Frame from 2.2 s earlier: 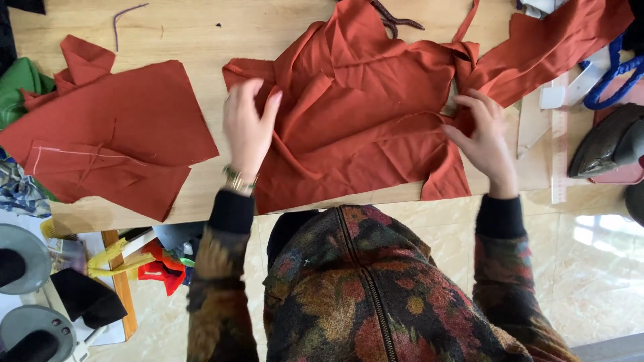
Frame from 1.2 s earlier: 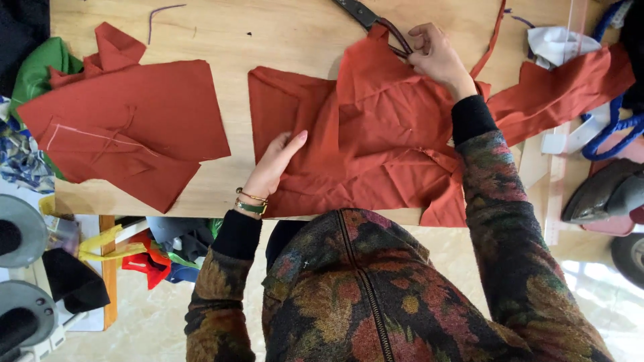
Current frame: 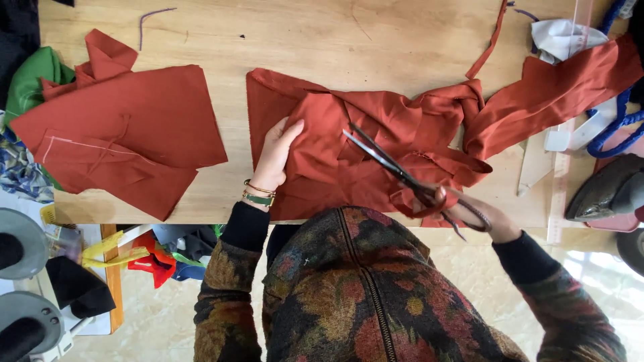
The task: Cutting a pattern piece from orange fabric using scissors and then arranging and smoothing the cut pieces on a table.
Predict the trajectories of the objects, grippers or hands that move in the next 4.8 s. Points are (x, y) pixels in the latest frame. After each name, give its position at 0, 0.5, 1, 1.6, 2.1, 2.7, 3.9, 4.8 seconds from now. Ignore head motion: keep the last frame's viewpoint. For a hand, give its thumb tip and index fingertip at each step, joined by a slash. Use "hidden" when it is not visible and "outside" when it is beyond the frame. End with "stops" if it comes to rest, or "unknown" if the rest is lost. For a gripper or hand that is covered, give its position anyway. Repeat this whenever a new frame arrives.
large tailor's scissors: (415, 184) (375, 169) (371, 155) (409, 35) (418, 16) (431, 1) stops
large orange fabric with trailing strips: (382, 136) (382, 136) (382, 136) (382, 136) (382, 136) (358, 157) (352, 127) (345, 106)
irregular orange fabric panel: (322, 141) (313, 140) (309, 136) (277, 142) (276, 126) (272, 128) (285, 2) (285, 2)
left hand: (303, 120)/(306, 116) (298, 163)/(292, 135) (277, 149)/(281, 140) (209, 142)/(208, 145) (286, 149)/(276, 123) (294, 157)/(288, 157) (219, 32)/(214, 4) (315, 118)/(302, 86)
right hand: (436, 189)/(416, 172) (396, 169)/(364, 165) (386, 150)/(361, 164) (394, 64)/(408, 27) (421, 42)/(426, 10) (389, 125)/(385, 118) (473, 84)/(478, 70) (382, 129)/(383, 110)

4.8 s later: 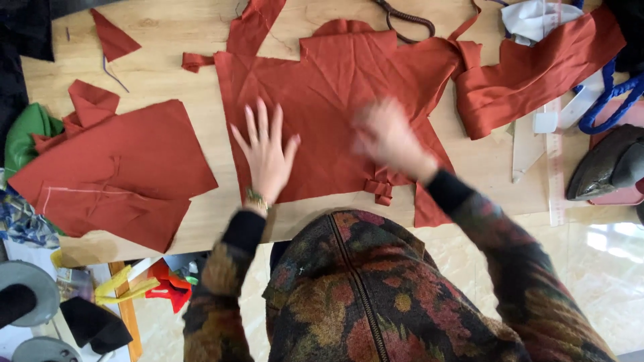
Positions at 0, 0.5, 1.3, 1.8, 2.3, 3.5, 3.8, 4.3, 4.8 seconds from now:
irregular orange fabric panel: (256, 24) (256, 24) outside outside (303, 129) (344, 109) (341, 111) (340, 120) (356, 129)
small crumpled orange fabric strip: (379, 187) (461, 163) (479, 151) stops
left hand: (296, 134)/(279, 105) (287, 175)/(268, 149) (264, 172)/(251, 154) (265, 176)/(247, 159) (340, 204)/(337, 143) (236, 173)/(240, 160) (227, 178)/(231, 171) (225, 189)/(225, 188) (271, 181)/(262, 171)
right hand: (364, 136)/(361, 117) (452, 157)/(459, 140) outside outside (350, 197)/(321, 184) (463, 149)/(456, 138) (461, 150)/(457, 139) (475, 147)/(473, 141) (473, 155)/(482, 141)

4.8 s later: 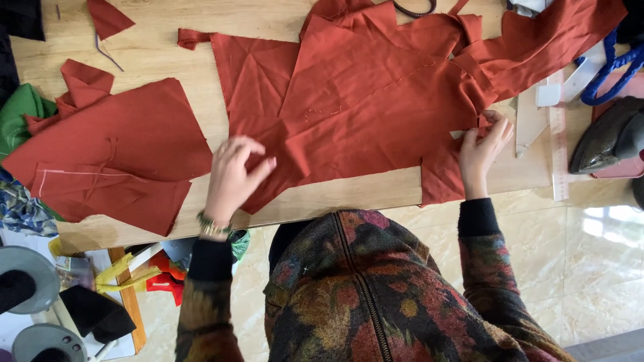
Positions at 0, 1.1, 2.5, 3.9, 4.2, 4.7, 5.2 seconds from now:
irregular orange fabric panel: (357, 106) (415, 149) (313, 104) (296, 113) (286, 117) (292, 113) (311, 124)
left hand: (272, 162)/(263, 152) (402, 173)/(426, 127) (200, 156)/(204, 146) (174, 166)/(173, 159) (263, 181)/(254, 180) (291, 176)/(279, 169) (275, 138)/(257, 105)
right hand: (475, 132)/(484, 116) (410, 164)/(411, 147) (379, 145)/(369, 140) (363, 134)/(354, 130) (351, 143)/(344, 137) (338, 150)/(326, 148) (400, 82)/(387, 85)

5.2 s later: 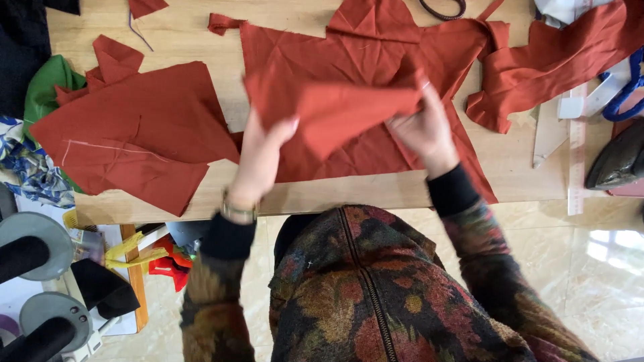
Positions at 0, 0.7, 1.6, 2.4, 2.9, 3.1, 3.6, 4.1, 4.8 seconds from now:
irregular orange fabric panel: (332, 113) (347, 84) (335, 117) (327, 115) (326, 117) (320, 114) (319, 109) (318, 106) (324, 102)
left hand: (297, 122)/(281, 89) (301, 98)/(281, 74) (273, 150)/(249, 123) (276, 163)/(251, 132) (274, 108)/(247, 78) (271, 89)/(245, 57) (255, 55)/(241, 27) (258, 55)/(238, 30) (250, 45)/(239, 26)
right hand: (423, 79)/(410, 81) (449, 127)/(450, 124) (417, 188)/(429, 171) (426, 176)/(441, 131) (425, 121)/(435, 89) (401, 82)/(402, 60) outside (379, 73)/(383, 64) (415, 123)/(427, 126)

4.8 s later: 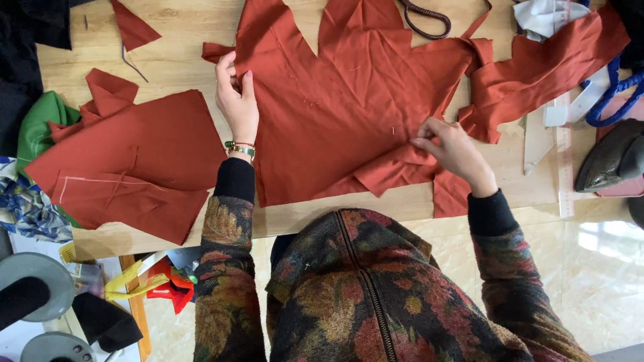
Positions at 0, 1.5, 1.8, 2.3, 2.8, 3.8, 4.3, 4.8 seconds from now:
irregular orange fabric panel: (322, 126) (318, 130) (316, 130) (317, 129) (310, 125) (299, 128) (314, 126) (314, 126)
left hand: (246, 74)/(235, 56) (274, 196)/(257, 198) (271, 192)/(263, 197) (271, 197)/(273, 184) (275, 196)/(275, 185) (297, 185)/(282, 165) (314, 176)/(300, 148) (308, 179)/(290, 152)
right hand: (412, 141)/(423, 144) (406, 181)/(405, 161) (411, 186)/(406, 166) (400, 172)/(406, 159) (306, 48)/(313, 31) (307, 96)/(308, 70) (394, 147)/(406, 123) (397, 174)/(408, 152)

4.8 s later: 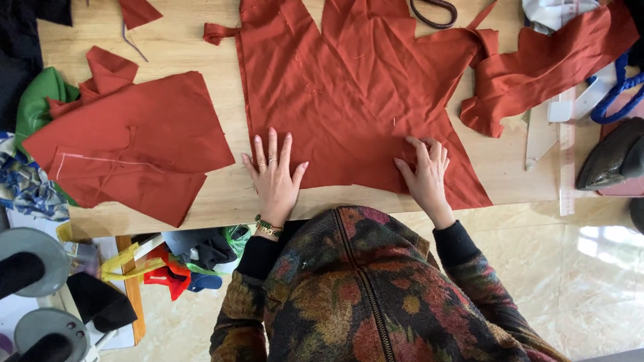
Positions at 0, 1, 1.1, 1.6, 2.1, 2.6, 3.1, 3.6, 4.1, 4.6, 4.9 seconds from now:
tapered orange pattern piece: (146, 121) (142, 136) (132, 137) (314, 145) (320, 136) (305, 62) (312, 107) (311, 103) (313, 108) (301, 111) (299, 112)
small chalk-marked orange fabric piece: (104, 178) (83, 185) (74, 180) (191, 124) (166, 126) (166, 126) (208, 110) (124, 126) (99, 138) stops
left hand: (305, 163)/(288, 135) (133, 169)/(122, 169) (122, 167)/(114, 166) (255, 185)/(268, 157) (292, 182)/(282, 166) (240, 78)/(230, 52) (223, 146)/(205, 140) (81, 139)/(78, 139) (277, 153)/(263, 156) (269, 174)/(261, 180) (266, 178)/(259, 183)
right hand: (395, 161)/(408, 140) (340, 158)/(341, 133) (342, 158)/(344, 133) (346, 173)/(347, 126) (342, 176)/(342, 160) (351, 64)/(350, 24) (340, 145)/(355, 106) (344, 143)/(356, 104) (346, 146)/(353, 111) (340, 164)/(332, 140) (339, 170)/(329, 154)

